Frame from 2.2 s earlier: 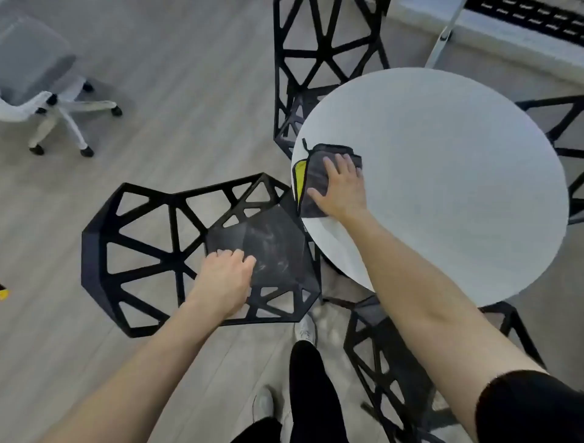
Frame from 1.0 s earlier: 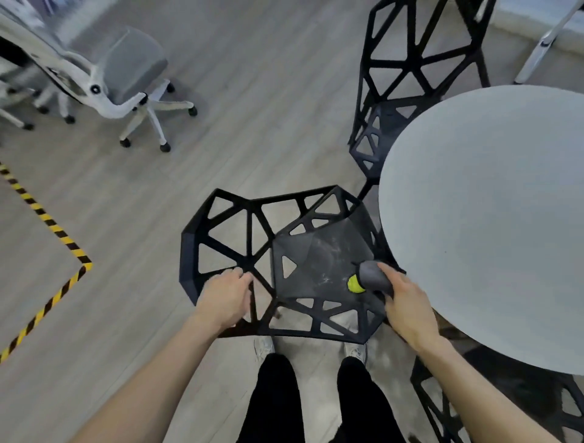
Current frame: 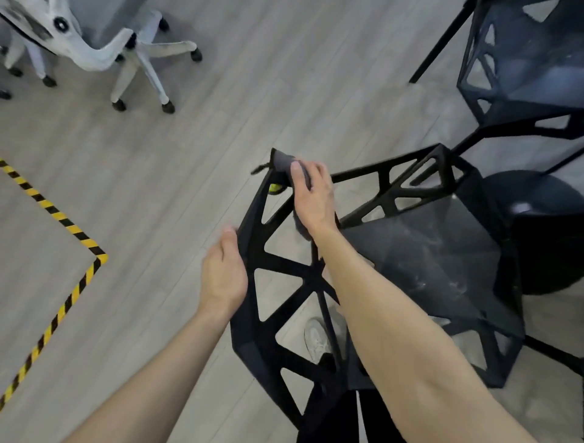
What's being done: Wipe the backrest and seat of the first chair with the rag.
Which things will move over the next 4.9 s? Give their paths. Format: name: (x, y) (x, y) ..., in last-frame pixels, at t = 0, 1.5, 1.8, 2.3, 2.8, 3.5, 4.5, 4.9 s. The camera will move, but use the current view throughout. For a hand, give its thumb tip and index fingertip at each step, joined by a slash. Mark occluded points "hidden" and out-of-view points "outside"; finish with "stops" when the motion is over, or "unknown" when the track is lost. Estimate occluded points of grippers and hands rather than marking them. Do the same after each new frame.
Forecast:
gray and yellow rag: (287, 174) (261, 257) (255, 262) (310, 274) (316, 257) (315, 274) (299, 299) (247, 277)
black lattice chair: (374, 265) (365, 272) (363, 278) (368, 275) (370, 273) (366, 277) stops
left hand: (225, 230)/(255, 238) (218, 236)/(241, 232) (219, 235)/(244, 231) (225, 225)/(247, 231) (229, 224)/(240, 248) (229, 222)/(245, 241) (226, 222)/(238, 221) (241, 224)/(255, 226)
right hand: (295, 163)/(292, 160) (270, 273)/(269, 247) (260, 275)/(261, 249) (325, 259)/(324, 257) (318, 256)/(321, 257) (302, 264)/(320, 253) (293, 305)/(299, 281) (243, 300)/(246, 267)

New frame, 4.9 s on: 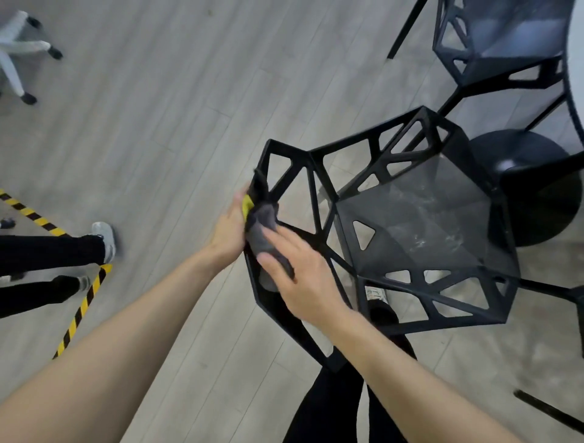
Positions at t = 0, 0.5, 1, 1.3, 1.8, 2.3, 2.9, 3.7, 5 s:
gray and yellow rag: (261, 236) (266, 311) (258, 313) (255, 298) (283, 343) (314, 371) (315, 314) (331, 310) (330, 298)
black lattice chair: (370, 236) (366, 242) (360, 248) (361, 253) (362, 256) (369, 263) (369, 263) (358, 266) (354, 258)
left hand: (248, 192)/(261, 197) (246, 194)/(255, 207) (245, 211)/(227, 234) (247, 204)/(234, 226) (248, 200)/(249, 217) (241, 203)/(242, 232) (229, 296)/(247, 280) (224, 310)/(255, 307) (222, 311)/(250, 318)
right hand: (261, 256)/(259, 228) (274, 343)/(265, 305) (268, 337)/(259, 301) (261, 324)/(254, 287) (286, 370)/(276, 332) (311, 392)/(309, 359) (313, 313)/(310, 286) (337, 318)/(332, 304) (331, 289)/(326, 270)

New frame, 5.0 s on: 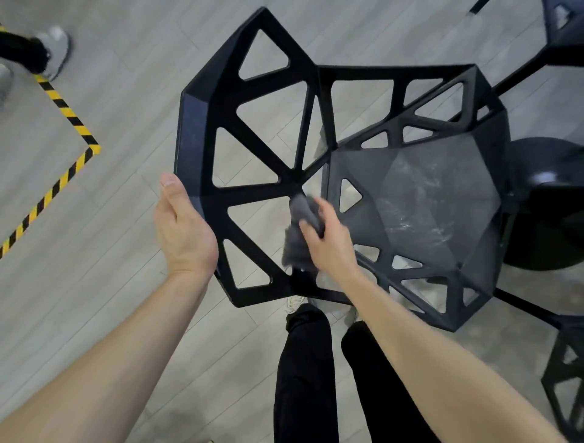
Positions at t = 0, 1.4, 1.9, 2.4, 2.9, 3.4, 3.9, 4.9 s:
gray and yellow rag: (301, 230) (227, 229) (261, 257) (292, 272) (314, 283) (328, 287) (324, 291) (367, 303)
black lattice chair: (342, 178) (348, 179) (347, 179) (346, 177) (345, 177) (343, 178) (337, 184) (329, 173)
left hand: (165, 176)/(198, 201) (164, 172)/(210, 184) (164, 172)/(207, 174) (169, 174)/(202, 200) (172, 173)/(195, 208) (170, 192)/(185, 198) (199, 250)/(215, 246) (187, 227)/(201, 226)
right hand: (306, 220)/(308, 199) (220, 233)/(221, 209) (253, 256)/(249, 239) (284, 282)/(280, 264) (304, 294)/(305, 273) (322, 314)/(333, 274) (326, 315)/(328, 287) (379, 336)/(377, 299)

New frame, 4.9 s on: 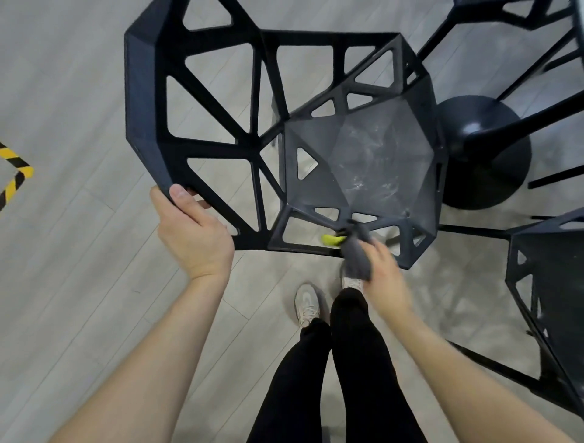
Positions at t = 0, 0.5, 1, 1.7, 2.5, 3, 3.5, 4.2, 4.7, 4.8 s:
gray and yellow rag: (353, 251) (332, 251) (376, 259) (339, 242) (284, 223) (297, 116) (259, 37) outside outside outside
black lattice chair: (294, 142) (289, 143) (288, 147) (250, 148) (250, 148) (250, 148) (255, 169) (256, 107) (279, 51) (278, 48)
left hand: (172, 188)/(183, 192) (182, 221)/(185, 206) (324, 246)/(333, 258) (239, 235)/(217, 239) (261, 205)/(264, 196) (280, 121)/(276, 122) (247, 74)/(228, 74) outside/(254, 11) outside outside
right hand: (370, 278)/(361, 245) (353, 273)/(341, 242) (400, 282)/(383, 247) (347, 261)/(349, 238) (303, 204)/(305, 205) (308, 100)/(304, 97) (264, 44)/(271, 27) outside outside outside

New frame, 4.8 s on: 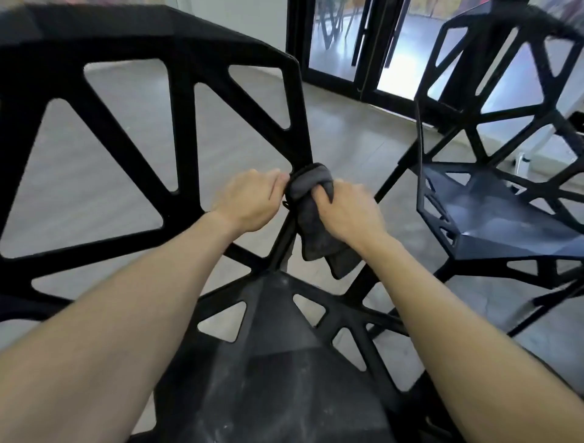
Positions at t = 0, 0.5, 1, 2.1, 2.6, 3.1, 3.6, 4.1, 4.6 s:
gray and yellow rag: (316, 216) (335, 252) (370, 298) (373, 294) (401, 323) (404, 325) (385, 300) (327, 182) (292, 198)
black lattice chair: (233, 288) (239, 289) (244, 284) (230, 278) (240, 275) (232, 281) (224, 289) (221, 283) (226, 274)
left hand: (283, 174)/(272, 197) (276, 173)/(273, 195) (276, 172)/(273, 201) (336, 249)/(362, 211) (349, 255)/(354, 217) (350, 252)/(354, 218) (354, 262)/(362, 222) (222, 234)/(218, 183) (211, 246)/(218, 190)
right hand: (316, 185)/(327, 202) (345, 226)/(357, 235) (387, 277)/(404, 288) (382, 271)/(400, 279) (414, 292)/(424, 302) (426, 301)/(433, 321) (388, 278)/(402, 271) (341, 159)/(349, 141) (319, 178)/(316, 167)

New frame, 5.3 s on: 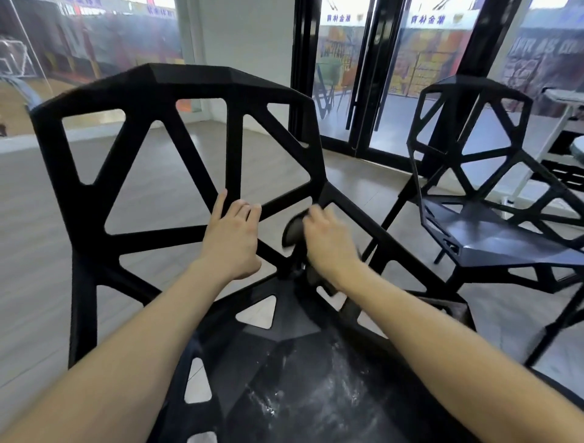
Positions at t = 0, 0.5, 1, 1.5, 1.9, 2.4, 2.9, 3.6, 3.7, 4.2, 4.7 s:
gray and yellow rag: (297, 237) (314, 205) (301, 272) (279, 278) (271, 283) (277, 287) (272, 284) (211, 280) (233, 231) (167, 188) (160, 239)
black lattice chair: (251, 288) (252, 288) (253, 286) (250, 292) (248, 293) (252, 295) (248, 282) (260, 269) (259, 277) (250, 268) (259, 266)
left hand: (249, 252)/(256, 206) (251, 253)/(256, 205) (255, 256)/(254, 206) (253, 256)/(251, 205) (248, 251)/(254, 200) (160, 247)/(174, 225) (175, 232)/(195, 207) (136, 267)/(118, 219) (133, 271)/(118, 221) (148, 277)/(132, 257) (139, 281)/(134, 275)
right hand: (320, 234)/(314, 230) (335, 205)/(330, 191) (311, 270)/(302, 265) (293, 283)/(288, 272) (292, 293)/(280, 278) (293, 290)/(285, 276) (286, 282)/(275, 269) (232, 281)/(214, 269) (253, 232)/(238, 213) (189, 174)/(172, 158) (168, 219)/(159, 207)

